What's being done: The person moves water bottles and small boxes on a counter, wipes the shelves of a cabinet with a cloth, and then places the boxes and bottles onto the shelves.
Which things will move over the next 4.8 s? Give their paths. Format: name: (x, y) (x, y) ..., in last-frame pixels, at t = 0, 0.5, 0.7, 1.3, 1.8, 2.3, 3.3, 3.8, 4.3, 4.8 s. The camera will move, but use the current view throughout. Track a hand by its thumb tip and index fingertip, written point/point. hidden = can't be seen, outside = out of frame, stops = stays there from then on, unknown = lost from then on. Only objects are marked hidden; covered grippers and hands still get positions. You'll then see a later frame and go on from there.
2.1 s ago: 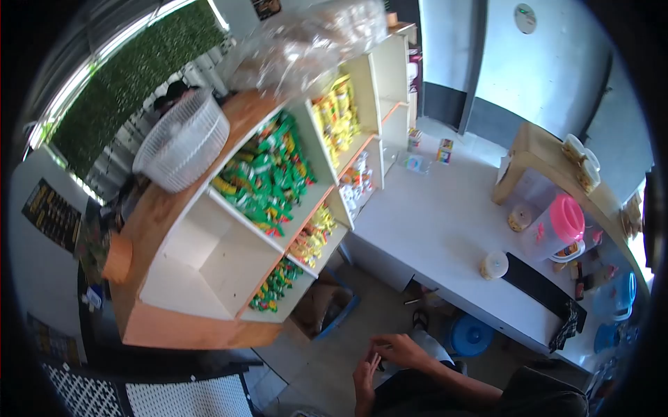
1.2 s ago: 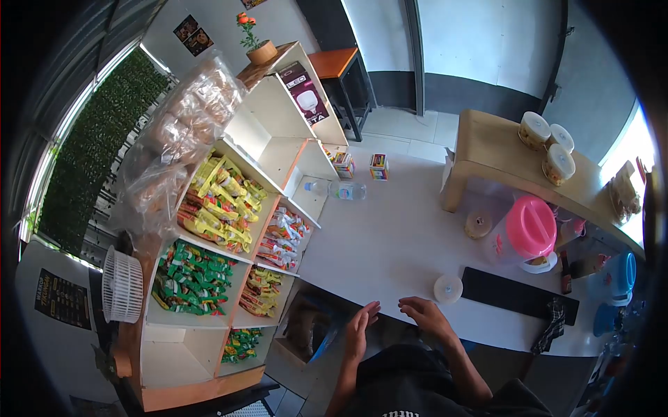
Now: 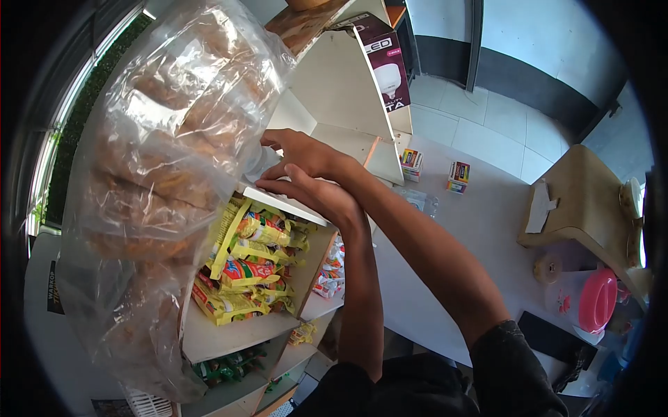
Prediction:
clear water bottle with blue cap: (258, 162) (274, 151) (307, 159) (508, 233) (532, 279) stops
clear water bottle with blue cap: (417, 202) (417, 202) (417, 202) (417, 202) (417, 202) (417, 202) (407, 194) (437, 230) (518, 315) (569, 344)
left hand: (282, 168)/(265, 182) (296, 172)/(268, 175) (337, 169)/(285, 171) (511, 252)/(484, 221) (536, 295)/(524, 269) (530, 295)/(521, 270) (388, 194)/(393, 194) (415, 228)/(410, 218) (473, 307)/(470, 281) (530, 330)/(539, 300)
right hand: (264, 181)/(257, 143) (278, 179)/(278, 138) (310, 185)/(309, 142) (489, 246)/(514, 218) (521, 284)/(540, 270) (516, 286)/(535, 272) (406, 212)/(404, 189) (420, 246)/(429, 222) (470, 307)/(490, 284) (530, 330)/(556, 309)

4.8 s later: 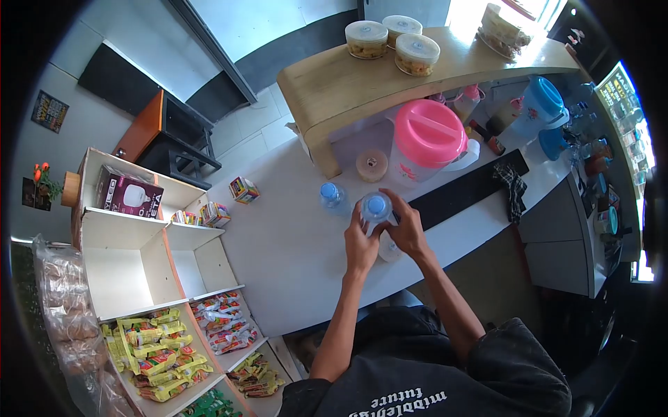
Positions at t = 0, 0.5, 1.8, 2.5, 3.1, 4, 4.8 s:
clear water bottle with blue cap: (376, 210) (389, 182) (387, 180) (380, 177) stops
small colourful box: (244, 190) (244, 190) (244, 190) (244, 190) (242, 189) (301, 183) (302, 182)
left hand: (385, 224)/(365, 200) (390, 200)/(370, 183) (336, 269)/(337, 262) (261, 265)/(265, 259) (231, 198)/(235, 195) (292, 197)/(290, 192) (209, 223)/(214, 223)
right hand: (385, 225)/(382, 189) (394, 196)/(398, 162) (389, 191)/(399, 165) (385, 212)/(390, 198) (239, 195)/(243, 182) (304, 198)/(314, 180) (206, 213)/(210, 203)

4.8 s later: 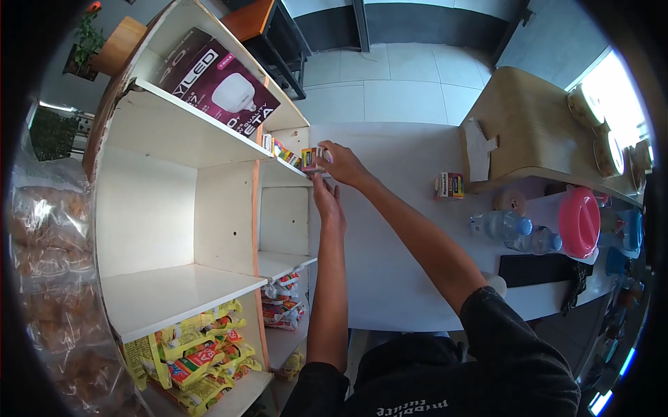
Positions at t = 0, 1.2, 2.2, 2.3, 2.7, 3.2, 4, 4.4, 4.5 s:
small colourful box: (316, 160) (455, 238) stops
small colourful box: (287, 155) (287, 155) (287, 155) (287, 155) (295, 157) (394, 165) (428, 187) stops
left hand: (314, 174)/(314, 172) (458, 255)/(449, 238) (319, 158)/(314, 159) (306, 162)/(309, 160) (301, 166)/(308, 159) (387, 183)/(379, 170) (398, 208)/(390, 196) (330, 166)/(331, 157) (309, 155)/(320, 144)
right hand: (315, 158)/(321, 146) (464, 256)/(471, 242) (312, 147)/(311, 143) (293, 145)/(292, 140) (298, 151)/(299, 144) (398, 185)/(408, 170) (429, 227)/(436, 211) (337, 158)/(337, 149) (311, 142)/(313, 138)

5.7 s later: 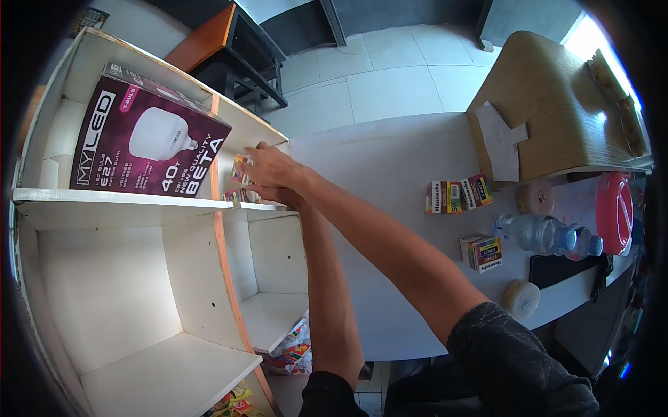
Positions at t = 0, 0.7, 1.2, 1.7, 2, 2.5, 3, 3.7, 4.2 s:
small colourful box: (243, 169) (414, 252) (457, 272) (465, 270) (465, 265) stops
small colourful box: (242, 196) (242, 196) (242, 196) (242, 196) (242, 196) (242, 196) (253, 187) (269, 174) (386, 273)
left hand: (260, 169)/(272, 159) (422, 283)/(392, 266) (464, 307)/(442, 284) (473, 304)/(451, 281) (432, 296)/(417, 271) (294, 183)/(298, 166) (274, 180)/(278, 166) (289, 175)/(283, 169) (411, 299)/(365, 279)
right hand: (246, 180)/(243, 163) (428, 295)/(438, 253) (468, 307)/(476, 268) (477, 303)/(484, 270) (497, 316)/(493, 303) (294, 174)/(294, 168) (229, 206)/(218, 203) (272, 174)/(278, 170) (410, 310)/(416, 256)

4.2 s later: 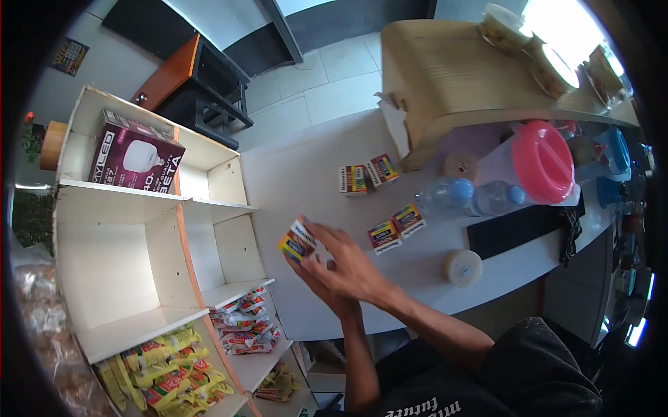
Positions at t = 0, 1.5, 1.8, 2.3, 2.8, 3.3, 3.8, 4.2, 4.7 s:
small colourful box: (299, 242) (436, 247) stops
purple LED bulb box: (138, 156) (138, 156) (138, 156) (138, 156) (133, 148) (128, 147) (127, 141) (141, 133) (217, 153)
left hand: (317, 260)/(288, 251) (445, 278)/(425, 254) (433, 280)/(414, 262) (244, 230)/(232, 205) (147, 184)/(159, 174) (140, 175)/(145, 175) (126, 172)/(134, 172) (143, 149)/(132, 175) (210, 257)/(201, 225)
right hand: (308, 263)/(310, 222) (451, 275)/(452, 247) (460, 274)/(463, 252) (276, 180)/(274, 170) (128, 119)/(156, 135) (111, 108)/(133, 115) (105, 107)/(130, 103) (121, 87)/(142, 97) (282, 174)/(268, 114)

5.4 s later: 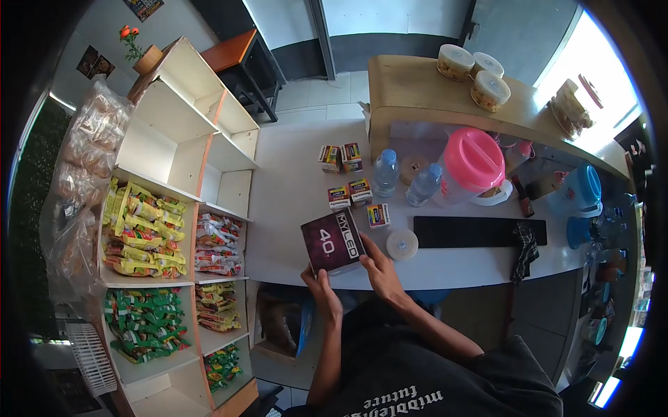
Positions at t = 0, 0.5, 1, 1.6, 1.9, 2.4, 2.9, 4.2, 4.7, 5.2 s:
black and white checked cloth: (524, 250) (524, 250) (524, 250) (524, 250) (524, 250) (524, 250) (522, 248) (545, 292) (505, 368) outside
left hand: (320, 269)/(313, 263) (330, 267)/(321, 258) (331, 308)/(344, 302) (414, 341)/(416, 341) (473, 346)/(471, 345) (506, 298)/(503, 297) (521, 249)/(509, 247) (554, 296)/(532, 284) (501, 375)/(489, 375) (458, 411)/(442, 408)
right hand: (361, 256)/(362, 231) (371, 261)/(375, 239) (401, 315)/(400, 306) (454, 375)/(447, 367) (500, 378)/(493, 371) (543, 318)/(536, 312) (532, 252)/(538, 243) (550, 292)/(544, 292) (513, 368)/(506, 357) outside/(453, 407)

